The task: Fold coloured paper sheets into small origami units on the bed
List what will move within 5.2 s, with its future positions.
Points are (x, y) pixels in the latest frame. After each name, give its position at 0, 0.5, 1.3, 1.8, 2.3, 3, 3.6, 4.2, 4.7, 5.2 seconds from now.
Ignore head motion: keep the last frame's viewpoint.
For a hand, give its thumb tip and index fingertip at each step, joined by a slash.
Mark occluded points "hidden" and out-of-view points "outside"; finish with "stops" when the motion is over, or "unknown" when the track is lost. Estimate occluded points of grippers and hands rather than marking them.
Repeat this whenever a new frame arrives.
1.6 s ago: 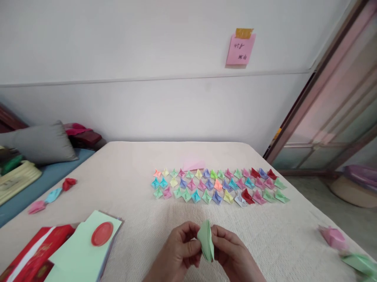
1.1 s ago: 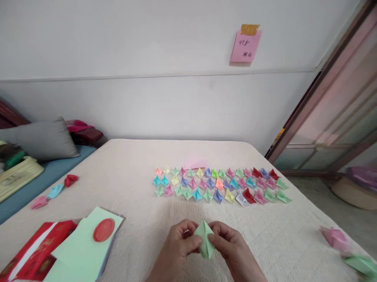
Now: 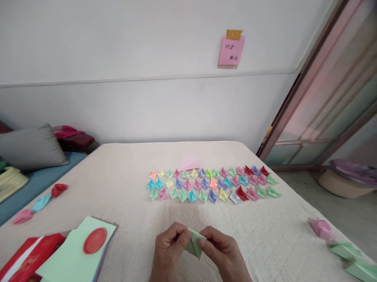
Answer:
light green folded origami paper: (195, 243) (193, 247) (188, 238) (193, 228) (196, 227) (193, 232) (197, 238) (194, 243) (190, 244) (191, 247)
left hand: (190, 230)/(191, 242) (190, 228)/(189, 242) (185, 222)/(184, 234) (192, 230)/(189, 245) (192, 233)/(187, 221) (187, 232)/(186, 232) (194, 240)/(194, 237) (186, 242)/(189, 240) (180, 244)/(188, 238) (182, 244)/(189, 242)
right hand: (199, 238)/(200, 249) (197, 237)/(201, 253) (183, 244)/(187, 256) (191, 235)/(192, 248) (195, 232)/(197, 246) (200, 235)/(200, 225) (202, 239)/(208, 240) (208, 239)/(203, 240) (200, 244)/(194, 239) (198, 241)/(195, 247)

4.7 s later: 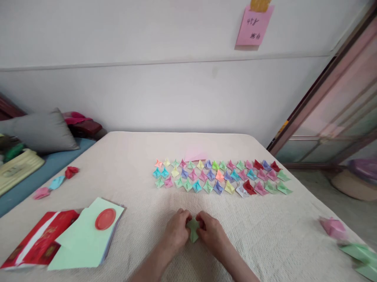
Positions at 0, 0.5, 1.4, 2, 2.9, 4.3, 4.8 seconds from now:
left hand: (184, 229)/(192, 224) (185, 229)/(193, 228) (191, 240)/(195, 236) (192, 237)/(195, 234) (191, 238)/(196, 238) (189, 239)/(195, 245) (192, 255)/(196, 241)
right hand: (204, 231)/(198, 226) (202, 228)/(198, 233) (204, 235)/(200, 239) (206, 234)/(202, 238) (205, 233)/(200, 239) (205, 234)/(202, 244) (205, 235)/(202, 244)

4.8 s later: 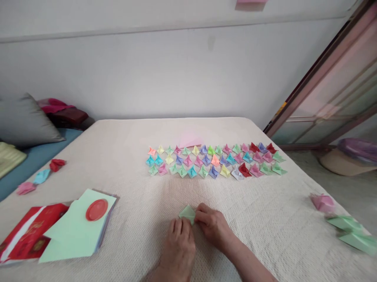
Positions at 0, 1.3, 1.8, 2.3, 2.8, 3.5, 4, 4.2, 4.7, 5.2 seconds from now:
light green folded origami paper: (188, 214) (187, 213) (187, 214) (188, 214) (188, 218) (182, 214) (188, 221) (189, 225) (185, 222) (184, 225)
left hand: (187, 238)/(191, 224) (190, 237)/(194, 221) (189, 238)/(194, 219) (184, 237)/(186, 218) (187, 237)/(186, 225) (182, 214)/(186, 228) (190, 225)/(191, 237) (189, 228)/(188, 227) (179, 220)/(179, 225) (176, 220)/(183, 221)
right hand: (200, 218)/(197, 226) (204, 236)/(193, 226) (207, 234)/(193, 224) (201, 236)/(186, 219) (199, 224)/(197, 228) (195, 214)/(192, 221) (191, 220)/(195, 234) (192, 223)/(199, 235) (194, 221)/(193, 227) (193, 221)/(188, 226)

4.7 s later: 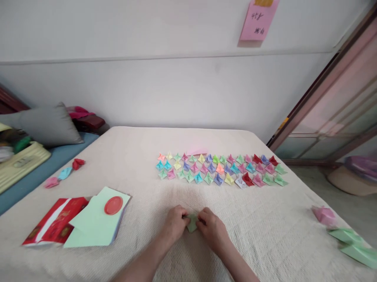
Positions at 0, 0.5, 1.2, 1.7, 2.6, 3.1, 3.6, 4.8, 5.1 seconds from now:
light green folded origami paper: (192, 222) (192, 225) (192, 226) (193, 226) (192, 225) (198, 227) (190, 224) (197, 209) (197, 213)
left hand: (187, 220)/(187, 224) (184, 220)/(191, 221) (185, 226)/(189, 228) (186, 225)/(189, 228) (182, 245)/(192, 227) (186, 244)/(192, 226) (186, 243)/(190, 227) (203, 214)/(201, 213) (201, 210)/(197, 212)
right hand: (201, 222)/(200, 227) (200, 222)/(195, 226) (201, 231)/(195, 235) (201, 241)/(192, 231) (194, 248)/(189, 231) (198, 244)/(187, 225) (198, 239)/(189, 230) (202, 214)/(201, 225) (203, 215)/(202, 227)

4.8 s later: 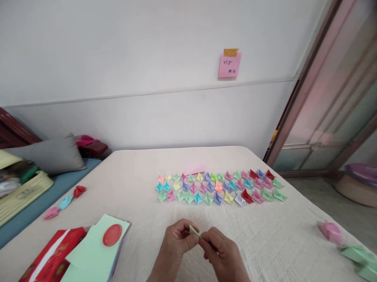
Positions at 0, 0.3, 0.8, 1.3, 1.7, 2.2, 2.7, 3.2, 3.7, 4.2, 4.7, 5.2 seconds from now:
light green folded origami paper: (194, 232) (195, 236) (191, 238) (193, 227) (197, 226) (199, 231) (199, 231) (199, 231) (199, 231) (201, 234) stops
left hand: (199, 236)/(198, 236) (198, 231)/(194, 235) (190, 224)/(189, 234) (198, 229)/(193, 236) (198, 231)/(195, 229) (198, 233)/(195, 223) (199, 235)/(197, 226) (199, 233)/(196, 225) (200, 236)/(198, 228) (203, 244)/(201, 228) (199, 232)/(200, 235) (203, 235)/(200, 238)
right hand: (200, 237)/(200, 250) (200, 237)/(201, 251) (197, 235)/(199, 250) (199, 230)/(210, 246) (206, 230)/(211, 244) (206, 233)/(204, 237) (205, 234)/(205, 237) (207, 236)/(204, 237) (203, 234)/(206, 241) (203, 236)/(209, 242) (205, 234)/(208, 242) (203, 235)/(208, 239)

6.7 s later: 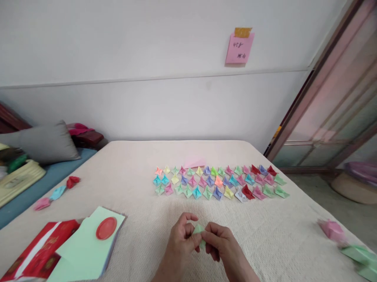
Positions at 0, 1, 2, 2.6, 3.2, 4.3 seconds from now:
left hand: (204, 233)/(198, 222) (201, 231)/(195, 222) (200, 232)/(195, 228) (201, 231)/(197, 234) (197, 233)/(194, 235) (196, 234)/(199, 234)
right hand: (201, 231)/(208, 243) (203, 228)/(207, 236) (200, 232)/(204, 240) (200, 230)/(205, 239) (202, 230)/(201, 235) (209, 234)/(208, 240)

